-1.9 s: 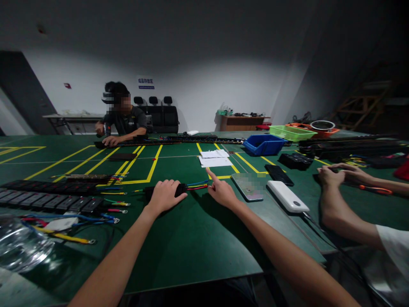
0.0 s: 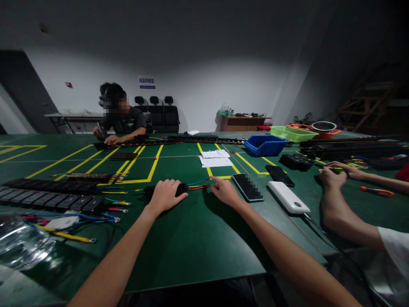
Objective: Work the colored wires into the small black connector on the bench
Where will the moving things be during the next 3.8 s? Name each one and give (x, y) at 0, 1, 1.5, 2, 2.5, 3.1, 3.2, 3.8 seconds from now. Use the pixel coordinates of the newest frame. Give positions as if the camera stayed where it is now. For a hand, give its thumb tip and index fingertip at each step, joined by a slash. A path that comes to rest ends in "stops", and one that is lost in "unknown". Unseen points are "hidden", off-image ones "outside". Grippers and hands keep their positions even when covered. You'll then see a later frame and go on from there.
right hand: (213, 186)/(210, 177) (214, 190)/(210, 180) (213, 188)/(211, 173) (214, 188)/(212, 173) (214, 189)/(210, 179) (213, 190)/(210, 186) (213, 191)/(210, 187) (213, 190)/(210, 180)

